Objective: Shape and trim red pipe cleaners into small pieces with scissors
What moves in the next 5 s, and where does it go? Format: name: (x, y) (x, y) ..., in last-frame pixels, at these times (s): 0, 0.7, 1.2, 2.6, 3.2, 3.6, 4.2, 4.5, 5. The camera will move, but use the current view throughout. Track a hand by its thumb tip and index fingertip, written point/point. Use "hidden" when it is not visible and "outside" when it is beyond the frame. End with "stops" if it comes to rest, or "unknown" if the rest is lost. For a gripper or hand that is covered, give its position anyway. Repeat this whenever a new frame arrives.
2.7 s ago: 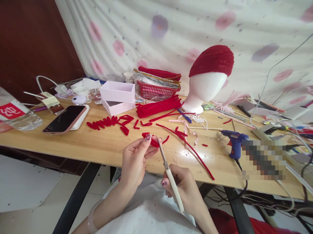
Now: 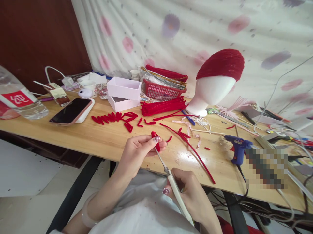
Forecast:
small red pipe cleaner piece: (157, 144) (157, 145) (157, 145) (155, 147) (152, 138) (161, 141) stops
left hand: (161, 137)/(163, 140) (161, 137)/(162, 141) (161, 138)/(163, 139) (160, 141)/(162, 145) (153, 132)/(154, 133) (159, 135)/(161, 135) (162, 137)/(165, 138) stops
right hand: (159, 187)/(173, 191) (159, 188)/(174, 191) (159, 185)/(176, 191) (161, 188)/(177, 193) (163, 193)/(180, 193) (167, 182)/(172, 188) (165, 181)/(173, 188) stops

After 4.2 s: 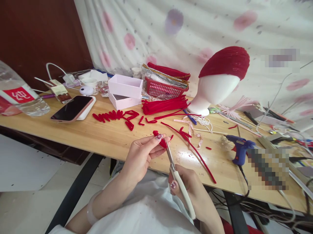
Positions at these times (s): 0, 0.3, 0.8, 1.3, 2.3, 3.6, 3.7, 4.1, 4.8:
scissors with white handles: (174, 170) (174, 169) (174, 170) (174, 169) (180, 180) (211, 168) (212, 164) (213, 148) (214, 151)
small red pipe cleaner piece: (162, 142) (163, 143) (161, 142) (163, 141) (163, 147) (171, 143) (179, 146) (183, 148) (180, 134)
left hand: (164, 136)/(167, 137) (164, 136)/(166, 136) (162, 135)/(165, 136) (162, 134)/(164, 134) (167, 140)/(170, 146) (173, 133)/(174, 135) (179, 134)/(181, 137) (187, 139)/(188, 138) (183, 130)/(179, 129)
right hand: (166, 180)/(173, 187) (166, 179)/(175, 188) (165, 180)/(175, 188) (169, 182)/(171, 187) (171, 197)/(188, 196) (217, 190)/(197, 183) unknown

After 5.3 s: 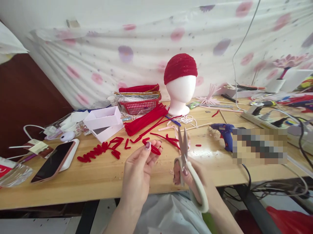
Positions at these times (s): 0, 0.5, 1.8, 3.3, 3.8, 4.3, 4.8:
scissors with white handles: (185, 162) (170, 178) (170, 179) (170, 179) (172, 181) stops
small red pipe cleaner piece: (155, 150) (148, 153) (146, 155) (149, 154) (146, 152) (151, 156) (148, 154)
left hand: (151, 144)/(152, 143) (145, 144)/(149, 142) (143, 148)/(147, 146) (147, 146)/(152, 146) (144, 145)/(148, 144) (150, 148)/(153, 148) (148, 147)/(151, 146)
right hand: (178, 167)/(178, 176) (165, 195)/(175, 198) (161, 194)/(182, 196) (161, 196)/(182, 199) (165, 198)/(185, 196) (167, 196)/(186, 198) (166, 197)/(187, 198)

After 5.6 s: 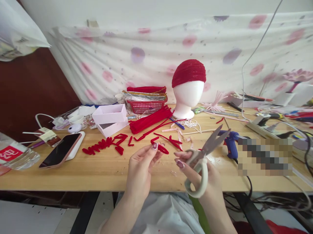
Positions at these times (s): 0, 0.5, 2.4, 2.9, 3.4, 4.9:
scissors with white handles: (202, 155) (201, 154) (174, 181) (186, 161) (186, 162) (175, 161)
small red pipe cleaner piece: (162, 150) (170, 155) hidden hidden hidden hidden
left hand: (159, 145)/(158, 145) (174, 154)/(174, 155) (108, 150)/(111, 177) unknown
right hand: (178, 161)/(183, 159) (176, 156)/(183, 158) (199, 181)/(167, 213) (204, 159)/(180, 183) (203, 163)/(183, 182) (163, 170)/(166, 167)

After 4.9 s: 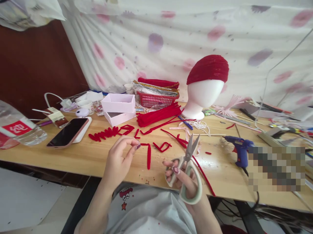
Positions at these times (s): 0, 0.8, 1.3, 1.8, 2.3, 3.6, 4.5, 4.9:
scissors with white handles: (186, 161) (186, 164) (189, 165) (193, 159) (198, 160) (199, 165) (197, 161) (193, 159)
bent red pipe cleaner piece: (149, 153) (167, 168) (165, 164) (173, 177) (174, 178) (177, 179) (178, 176) (176, 176)
left hand: (134, 144)/(137, 146) (171, 165)/(167, 168) (166, 169)/(164, 165) (169, 179)/(175, 182) (172, 182)/(174, 184) (176, 181)/(179, 181) (145, 153)/(151, 169) (171, 168)/(170, 176)
right hand: (173, 168)/(175, 166) (163, 175)/(172, 174) (169, 170)/(175, 171) (175, 166)/(180, 165) (178, 164)/(186, 164) (176, 167)/(184, 172) (182, 163)/(186, 167) (179, 162)/(183, 170)

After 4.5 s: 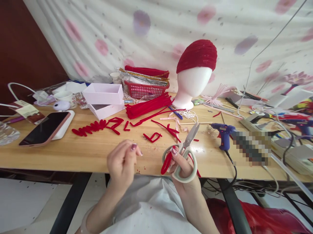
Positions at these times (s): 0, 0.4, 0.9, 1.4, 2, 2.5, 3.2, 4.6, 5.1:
scissors with white handles: (184, 148) (180, 145) (186, 147) (184, 146) (166, 160) (168, 156) (171, 157) (170, 160) (169, 160)
bent red pipe cleaner piece: (167, 162) (164, 163) (167, 162) (166, 165) (141, 130) (154, 129) (156, 131) (155, 135) (154, 135)
left hand: (132, 143)/(140, 159) (159, 156)/(159, 163) (163, 170)/(164, 168) (170, 160)/(171, 169) (142, 123)/(140, 126) (154, 120)/(151, 126) (157, 122)/(154, 128) (157, 124)/(154, 132) (156, 125)/(154, 132)
right hand: (170, 150)/(174, 154) (167, 149)/(172, 156) (171, 150)/(177, 153) (168, 150)/(174, 154) (161, 172)/(159, 173) (164, 172)/(166, 174) (164, 170)/(172, 174) (165, 173)/(173, 178) (162, 174)/(171, 178)

